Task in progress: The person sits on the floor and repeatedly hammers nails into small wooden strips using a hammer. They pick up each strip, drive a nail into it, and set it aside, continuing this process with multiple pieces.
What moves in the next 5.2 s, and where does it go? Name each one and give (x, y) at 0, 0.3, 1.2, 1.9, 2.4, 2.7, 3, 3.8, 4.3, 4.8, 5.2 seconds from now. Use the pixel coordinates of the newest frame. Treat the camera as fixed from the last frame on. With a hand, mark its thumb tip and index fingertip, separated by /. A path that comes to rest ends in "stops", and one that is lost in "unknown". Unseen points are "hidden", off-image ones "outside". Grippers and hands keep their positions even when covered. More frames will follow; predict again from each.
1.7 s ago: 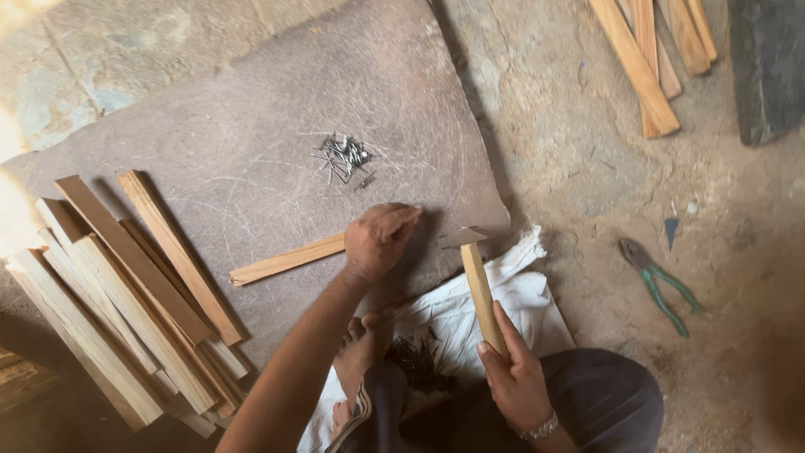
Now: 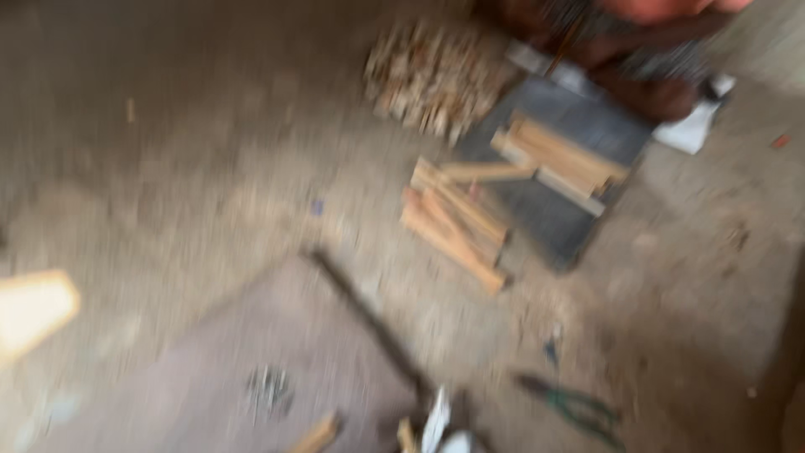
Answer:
hammer with wooden handle: (407, 438) (408, 433) (409, 421) (420, 437) (378, 419) (398, 419) (389, 444) outside (360, 435) (342, 435) outside
light brown wooden strip: (312, 439) (306, 357) (421, 229) stops
orange-brown grained wooden strip: outside outside outside outside outside outside outside (184, 452) outside outside outside
left hand: (309, 422)/(296, 399) (325, 386)/(310, 370) outside outside outside outside outside (300, 404)/(303, 395) (306, 407)/(295, 384) (305, 418)/(274, 380) (302, 437)/(288, 407)
right hand: (425, 406)/(425, 383) (434, 397)/(431, 377) outside/(413, 442) outside/(428, 436) outside/(416, 423) outside/(415, 428) outside/(401, 444) outside outside/(376, 444) outside outside

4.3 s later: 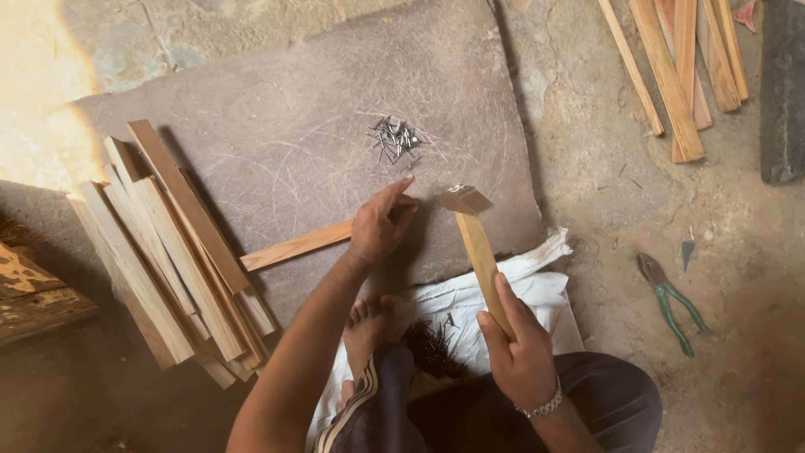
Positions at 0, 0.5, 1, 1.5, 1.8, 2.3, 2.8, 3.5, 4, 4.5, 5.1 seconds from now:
hammer with wooden handle: (484, 267) (485, 266) (496, 309) (498, 254) (498, 272) (506, 280) (468, 253) (491, 284) (492, 292) (492, 285) (460, 240)
orange-brown grained wooden strip: (324, 237) (306, 247) (296, 260) (444, 157) (376, 181) (326, 197) (326, 197) (326, 197) (330, 206) (324, 205) (319, 211)
left hand: (412, 209)/(410, 182) (408, 218)/(391, 169) (403, 235)/(397, 202) (355, 175)/(324, 144) (307, 200)/(268, 185) (385, 146)/(377, 152) (381, 143)/(375, 148) (389, 191)/(386, 185) (414, 190)/(420, 186) (420, 191)/(423, 186) (418, 198)/(404, 151)
right hand: (485, 320)/(503, 283) (474, 320)/(500, 292) (494, 344)/(515, 310) (515, 283)/(536, 256) (487, 306)/(507, 275) (491, 309)/(517, 279) (460, 288)/(484, 253) (479, 320)/(500, 285) (480, 324)/(503, 288) (482, 317)/(507, 278) (464, 287)/(476, 252)

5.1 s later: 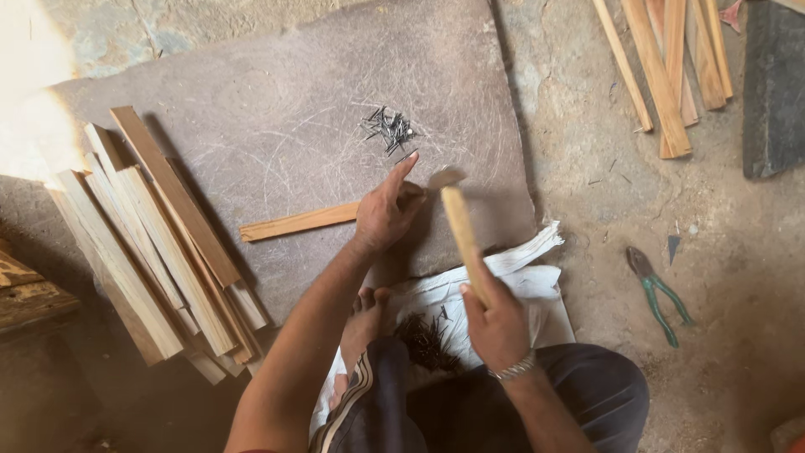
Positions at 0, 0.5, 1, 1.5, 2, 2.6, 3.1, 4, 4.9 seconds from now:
hammer with wooden handle: (465, 245) (478, 279) (489, 286) (479, 282) (481, 283) (501, 290) (483, 251) (472, 258) (460, 257)
orange-brown grained wooden strip: (331, 216) (331, 215) (396, 175) hidden hidden (674, 53) stops
reddish-brown wooden strip: (176, 196) (176, 196) (176, 196) (176, 196) (148, 220) (359, 219) (324, 225) stops
left hand: (422, 201)/(410, 155) (404, 203)/(406, 163) (398, 180)/(393, 182) (379, 191)/(363, 169) (175, 226)/(169, 235) (331, 238)/(333, 215) (402, 164)/(395, 162) (413, 171)/(405, 168) (407, 165)/(399, 164)
right hand: (469, 292)/(482, 258) (471, 319)/(489, 281) (483, 319)/(494, 288) (476, 316)/(487, 281) (477, 311)/(482, 274) (487, 314)/(508, 282) (471, 289)/(498, 251) (459, 298)/(484, 258) (450, 292)/(475, 251)

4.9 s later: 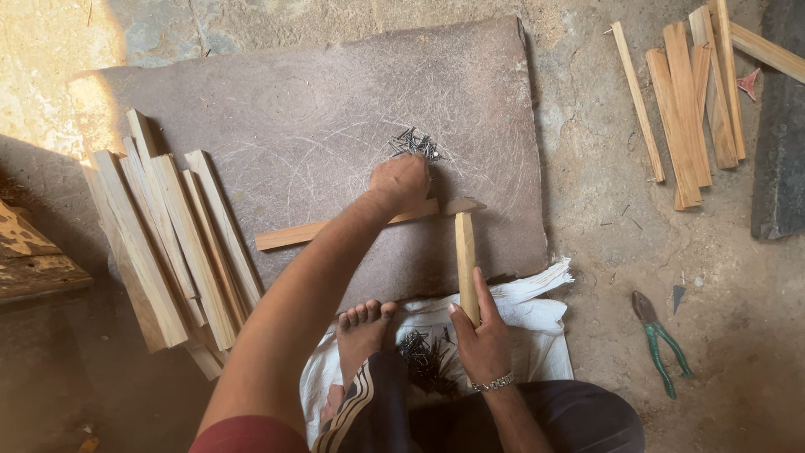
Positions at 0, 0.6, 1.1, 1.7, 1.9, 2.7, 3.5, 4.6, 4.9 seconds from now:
hammer with wooden handle: (467, 271) (486, 318) (487, 316) (481, 255) (477, 241) (499, 322) (496, 314) (482, 277) (485, 282)
reddish-brown wooden strip: (347, 225) (366, 222) (367, 218) (353, 217) (348, 216) (388, 223) (381, 233) (366, 222) (366, 222)
left hand: (424, 175)/(416, 173) (435, 197)/(437, 193) (429, 192)/(432, 194) (432, 203)/(424, 160) (432, 203)/(419, 153) (440, 212)/(440, 182) (397, 244)/(389, 217) (418, 197)/(412, 191) (426, 215)/(429, 203)
right hand: (453, 304)/(482, 266) (475, 348)/(495, 312) (474, 348)/(494, 313) (466, 295)/(490, 262) (472, 293)/(494, 257) (484, 351)/(510, 320) (481, 345)/(506, 316) (462, 307)/(492, 278) (465, 313)/(495, 283)

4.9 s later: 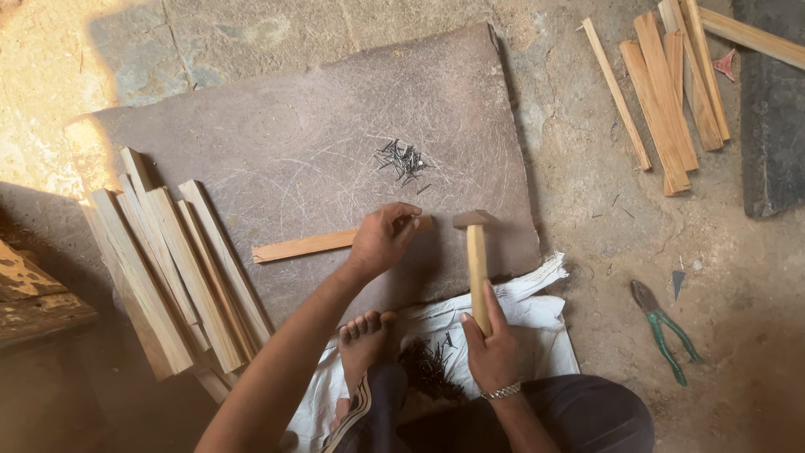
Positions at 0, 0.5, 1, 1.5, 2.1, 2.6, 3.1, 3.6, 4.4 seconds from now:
hammer with wooden handle: (478, 282) (493, 307) (491, 303) (460, 272) (471, 283) (483, 305) (484, 305) (479, 308) (495, 315)
reddish-brown wooden strip: (342, 239) (344, 236) (340, 232) (336, 237) (336, 236) (377, 209) hidden hidden (654, 80)
pale cream wooden strip: (226, 260) (226, 260) (226, 260) (226, 260) (226, 260) (226, 260) (226, 260) (211, 279) (376, 235)
left hand: (414, 222)/(416, 210) (423, 211)/(430, 208) (428, 215)/(433, 211) (426, 220)/(418, 182) (409, 224)/(408, 180) (386, 210)/(387, 198) (409, 220)/(394, 201) (229, 277)/(207, 282) (364, 233)/(377, 226)
right hand: (462, 315)/(489, 282) (477, 338)/(505, 304) (475, 335)/(501, 302) (458, 309)/(477, 274) (464, 326)/(485, 290) (476, 341)/(488, 309) (475, 337)/(480, 302) (476, 331)/(478, 296) (492, 339)/(483, 321)

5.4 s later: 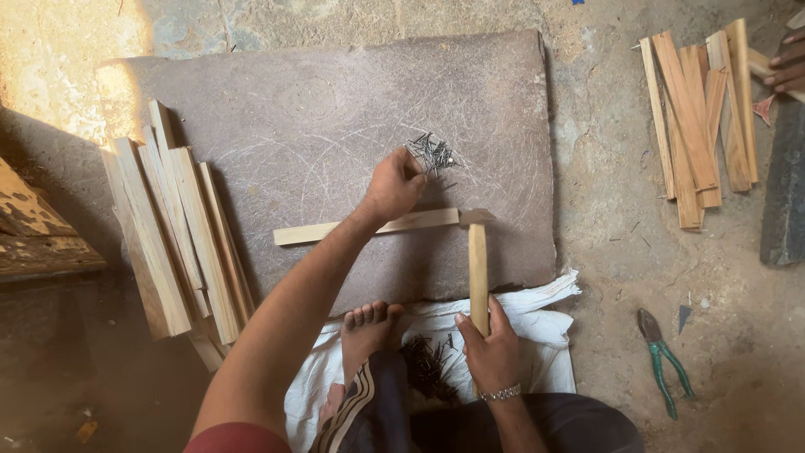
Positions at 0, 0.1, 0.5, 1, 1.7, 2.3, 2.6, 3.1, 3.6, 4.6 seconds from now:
hammer with wooden handle: (478, 282) (475, 280) (492, 329) (493, 333) (496, 340) (482, 276) (518, 267) (488, 327) (495, 332) (489, 324)
pale cream wooden strip: (366, 226) (366, 226) (366, 226) (363, 234) (356, 230) (351, 233) (352, 231) (355, 227) (457, 179) (371, 226)
left hand: (422, 176)/(418, 175) (420, 182)/(422, 181) (429, 255)/(439, 260) (437, 222)/(446, 220) (438, 208)/(446, 204) (438, 219)/(440, 176) (434, 219)/(432, 168) (429, 218)/(437, 180) (458, 205)/(447, 164) (415, 186)/(410, 193)
right hand: (457, 316)/(476, 294) (456, 317)/(475, 294) (473, 356)/(483, 332) (474, 361)/(479, 340) (491, 360)/(486, 333) (461, 317)/(488, 283) (492, 318)/(526, 290) (475, 361)/(499, 327) (479, 366)/(504, 333) (473, 358)/(500, 326)

